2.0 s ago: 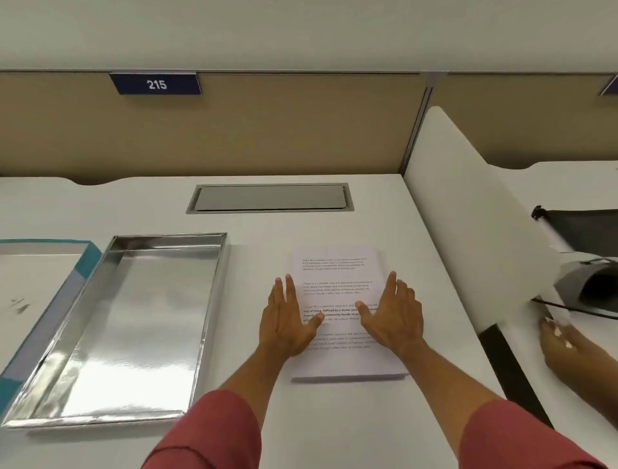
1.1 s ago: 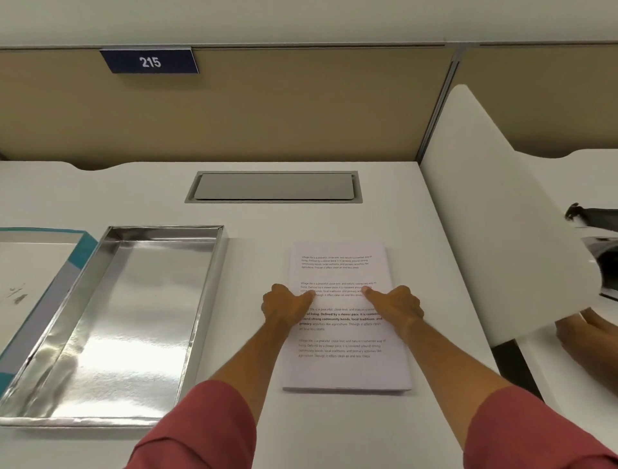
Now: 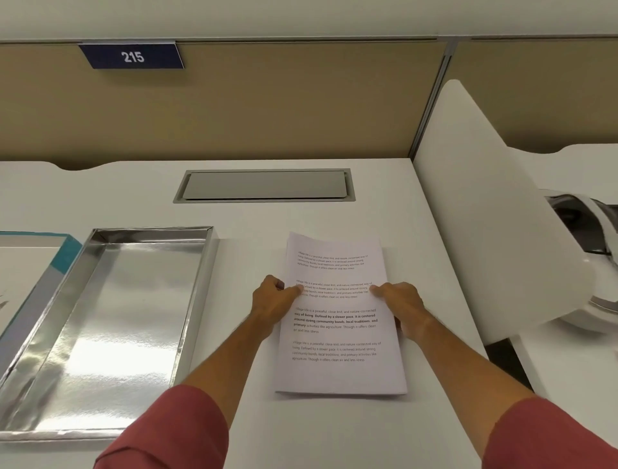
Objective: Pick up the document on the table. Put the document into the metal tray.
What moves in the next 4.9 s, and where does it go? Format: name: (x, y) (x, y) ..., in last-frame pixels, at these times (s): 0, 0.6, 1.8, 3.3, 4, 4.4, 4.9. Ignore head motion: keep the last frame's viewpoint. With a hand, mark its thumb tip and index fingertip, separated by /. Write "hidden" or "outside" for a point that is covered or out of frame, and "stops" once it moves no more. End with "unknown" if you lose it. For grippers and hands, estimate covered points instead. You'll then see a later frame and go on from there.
stack of printed white paper: (338, 309) (334, 275) (329, 263) (314, 269) (173, 313) (91, 337) (98, 329)
left hand: (300, 286)/(286, 289) (284, 266)/(279, 258) (276, 253)/(271, 231) (244, 272)/(242, 262) (104, 304)/(101, 297) (37, 315)/(25, 316) (56, 312)/(49, 317)
right hand: (371, 290)/(374, 298) (378, 261)/(379, 258) (373, 255)/(378, 232) (374, 261)/(372, 252) (249, 283)/(245, 279) (174, 309)/(167, 325) (159, 308)/(160, 310)

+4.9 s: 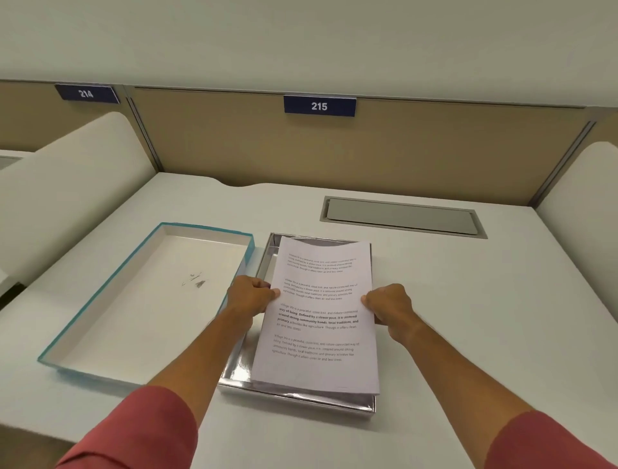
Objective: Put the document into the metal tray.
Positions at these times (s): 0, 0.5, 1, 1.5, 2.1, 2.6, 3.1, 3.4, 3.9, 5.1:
stack of printed white paper: (320, 309) (312, 308) (308, 310) (306, 313) (307, 312) (307, 310) (304, 309) (305, 308) (306, 308) (301, 314)
left hand: (279, 292)/(273, 295) (278, 290)/(269, 292) (276, 289)/(268, 285) (281, 304)/(273, 290) (277, 381)/(270, 309) (276, 376)/(269, 309) (284, 284)/(277, 296) (266, 272)/(275, 300) (254, 265)/(271, 295) (260, 304)/(246, 263)
right hand: (367, 300)/(368, 303) (355, 297)/(359, 298) (349, 301)/(352, 298) (342, 308)/(348, 305) (325, 392)/(337, 319) (327, 386)/(339, 317) (330, 307)/(334, 309) (333, 310)/(333, 312) (338, 308)/(336, 309) (286, 303)/(318, 271)

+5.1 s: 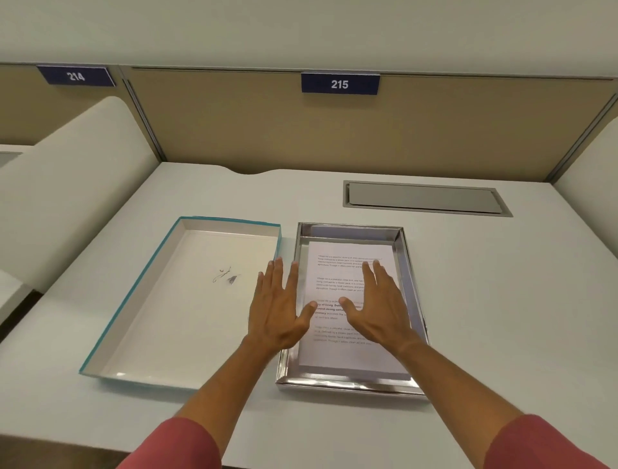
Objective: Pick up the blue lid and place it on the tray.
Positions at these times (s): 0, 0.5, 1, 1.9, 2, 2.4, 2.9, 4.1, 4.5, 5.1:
blue box lid with white panel: (201, 293) (201, 293) (201, 293) (184, 274) (194, 254) (215, 214) (267, 222) (356, 294) (355, 298) (354, 301)
left hand: (320, 300)/(292, 257) (292, 304)/(264, 262) (280, 302)/(251, 269) (221, 241)/(223, 246) (205, 214)/(207, 219) (132, 157)/(157, 165) (187, 212)/(188, 201) (297, 282)/(288, 287) (297, 286)/(289, 297) (299, 292)/(290, 295)
right hand: (338, 296)/(365, 260) (302, 304)/(328, 259) (296, 310)/(319, 264) (273, 276)/(305, 242) (269, 267)/(302, 237) (284, 245)/(285, 249) (341, 247)/(334, 246) (420, 293)/(420, 299) (413, 301)/(421, 306) (409, 303)/(418, 308)

